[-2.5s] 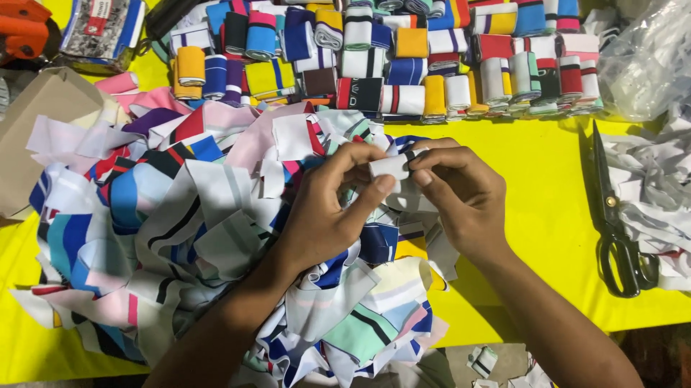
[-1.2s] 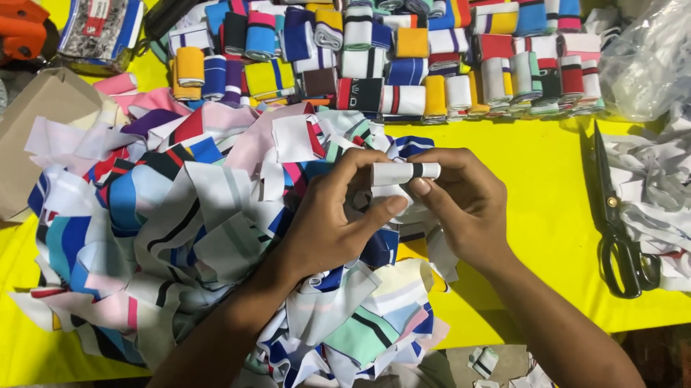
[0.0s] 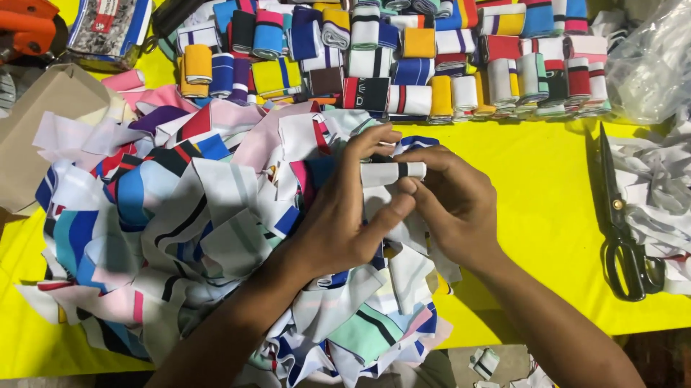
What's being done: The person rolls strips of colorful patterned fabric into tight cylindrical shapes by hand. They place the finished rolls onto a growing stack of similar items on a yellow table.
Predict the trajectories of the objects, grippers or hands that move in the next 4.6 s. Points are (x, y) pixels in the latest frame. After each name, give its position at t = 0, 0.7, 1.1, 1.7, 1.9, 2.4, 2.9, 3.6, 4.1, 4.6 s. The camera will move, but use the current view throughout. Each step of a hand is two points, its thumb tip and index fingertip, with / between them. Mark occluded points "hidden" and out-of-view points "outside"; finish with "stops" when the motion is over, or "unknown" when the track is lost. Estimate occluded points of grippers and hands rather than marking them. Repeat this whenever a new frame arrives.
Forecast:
white fabric strip with black stripe: (393, 172) (402, 163) (405, 163) (398, 161) (392, 171) (402, 159) (407, 159) (405, 161) (415, 163) (409, 166)
pile of loose colorful fabric strips: (220, 234) (220, 234) (220, 234) (220, 234) (220, 234) (220, 234) (220, 234) (220, 234) (220, 234) (227, 250)
left hand: (406, 199)/(388, 131) (394, 174)/(395, 158) (400, 180)/(399, 139) (388, 167)/(392, 149) (404, 182)/(394, 144) (399, 163)/(398, 149) (401, 168)/(405, 151) (372, 169)/(394, 137) (401, 162)/(394, 104) (393, 369)/(347, 263)
right hand: (404, 180)/(398, 159) (416, 172)/(413, 145) (420, 171)/(417, 148) (413, 170)/(406, 144) (403, 180)/(393, 154) (415, 172)/(412, 143) (421, 172)/(419, 145) (414, 171)/(412, 148) (421, 174)/(417, 151) (423, 174)/(420, 153)

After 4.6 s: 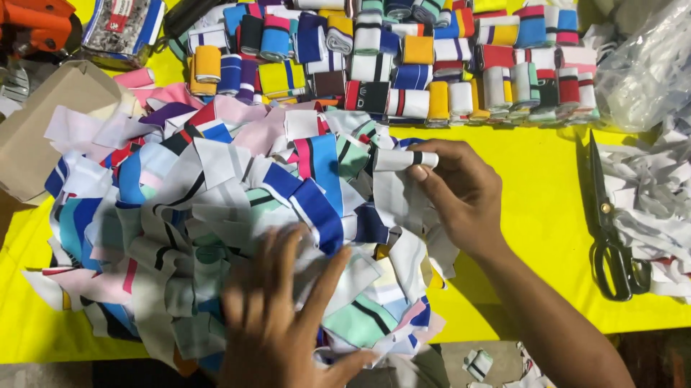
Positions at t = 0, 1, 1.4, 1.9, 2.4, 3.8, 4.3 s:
white fabric strip with black stripe: (405, 161) (414, 150) (417, 147) (421, 143) (419, 147) (405, 160) (398, 161)
pile of loose colorful fabric strips: (232, 232) (237, 218) (238, 217) (238, 217) (238, 217) (237, 217) (225, 223)
pale pink and light blue fabric strip: (416, 323) (416, 323) (390, 326) (317, 300) (143, 177) hidden hidden
royal blue fabric strip with white edge: (313, 210) (304, 176) (245, 152) stops
left hand: (385, 350)/(344, 249) (244, 290)/(306, 251) (383, 346)/(399, 325) (236, 307)/(241, 295) (82, 97)/(80, 80) (311, 181)/(245, 162) (337, 189)/(319, 160)
right hand: (417, 168)/(415, 148) (422, 157)/(424, 136) (426, 155)/(427, 136) (430, 152)/(432, 133) (430, 155)/(431, 135) (415, 167)/(411, 147) (406, 167)/(402, 149)

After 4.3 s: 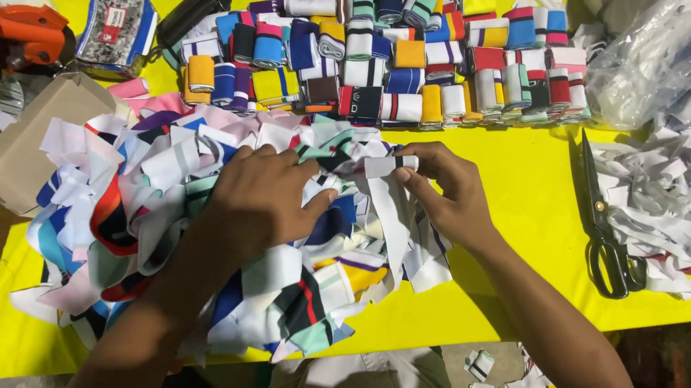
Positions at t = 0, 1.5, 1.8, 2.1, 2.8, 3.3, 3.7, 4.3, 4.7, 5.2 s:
white fabric strip with black stripe: (391, 166) (385, 187) (393, 172) (393, 176) (384, 175) (388, 175) (386, 176) (386, 176) (385, 177) (382, 186)
left hand: (332, 195)/(314, 167) (401, 212)/(393, 144) (380, 185)/(377, 163) (381, 191)/(382, 166) (374, 185)/(373, 160) (377, 187)/(374, 168) (375, 185)/(375, 166) (375, 188)/(378, 160) (379, 189)/(380, 165) (392, 201)/(379, 162)
right hand: (399, 171)/(395, 154) (391, 201)/(394, 172) (399, 183)/(406, 154) (397, 184)/(395, 166) (398, 190)/(393, 173) (398, 183)/(392, 159) (396, 190)/(393, 163) (411, 190)/(398, 173) (396, 186)/(395, 162) (394, 197)/(391, 173)

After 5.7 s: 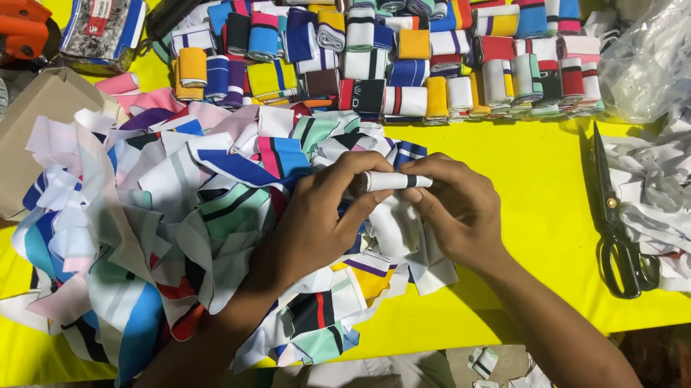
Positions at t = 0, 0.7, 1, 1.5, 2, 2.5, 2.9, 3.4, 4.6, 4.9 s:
left hand: (385, 195)/(387, 168) (401, 205)/(393, 149) (385, 185)/(381, 162) (382, 185)/(379, 160) (383, 187)/(381, 162) (387, 189)/(384, 149) (389, 189)/(387, 161) (392, 191)/(391, 161) (383, 182)/(379, 147) (385, 183)/(384, 153)
right hand: (409, 192)/(407, 169) (400, 197)/(404, 162) (407, 187)/(414, 151) (408, 181)/(401, 156) (408, 183)/(403, 155) (409, 187)/(402, 174) (407, 184)/(402, 160) (405, 186)/(405, 159) (411, 184)/(405, 163) (403, 184)/(411, 145)

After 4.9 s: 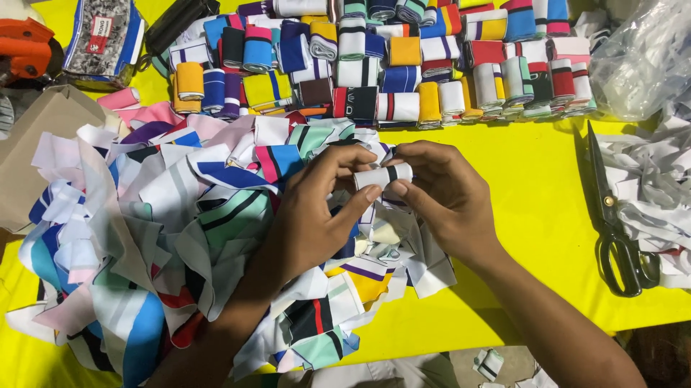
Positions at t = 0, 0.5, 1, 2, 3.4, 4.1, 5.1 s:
white fabric strip with black stripe: (383, 178) (413, 160) (457, 99) hidden (462, 89) stops
white fabric strip with wide black band: hidden hidden hidden hidden (184, 244) (268, 249) (543, 197)
left hand: (375, 189)/(374, 160) (383, 193)/(383, 164) (428, 170)/(443, 145) (424, 169)/(429, 147) (131, 282)/(155, 254) (254, 277)/(234, 260) (549, 287)/(545, 243)
right hand: (394, 189)/(400, 150) (427, 166)/(445, 120) (467, 77)/(452, 66) (458, 100)/(456, 103) (239, 292)/(230, 238) (370, 220)/(371, 219) (643, 135)/(672, 111)

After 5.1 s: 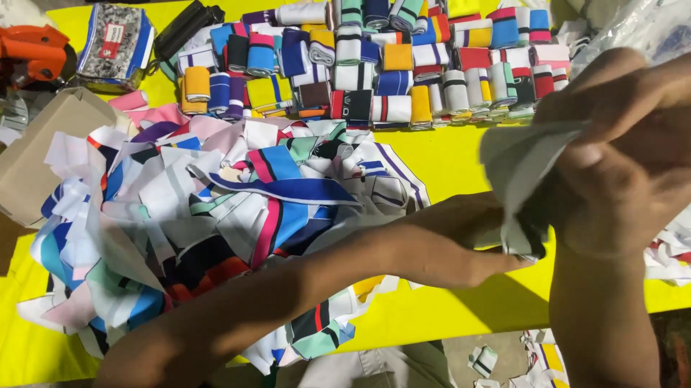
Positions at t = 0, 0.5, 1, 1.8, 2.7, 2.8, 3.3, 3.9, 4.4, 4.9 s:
white fabric strip with wide black band: (524, 178) (509, 143) (452, 189) (448, 188) (394, 184) (393, 168) (385, 170) (390, 169) (387, 172) (388, 176)
left hand: (532, 260)/(532, 226) (420, 254)/(440, 249) (444, 185)/(490, 116) (405, 252)/(415, 161) (392, 203)/(409, 183) (394, 195)/(404, 158) (387, 179)/(384, 155) (374, 190)/(382, 154) (379, 174)/(381, 166) (379, 173)/(381, 170)
right hand: (608, 122)/(632, 101) (608, 88)/(604, 79) (465, 154)/(441, 116) (489, 142)/(465, 119) (400, 212)/(383, 150) (398, 194)/(387, 159) (400, 164)/(390, 160) (425, 164)/(401, 155) (404, 167)/(399, 159) (406, 168)/(400, 165)

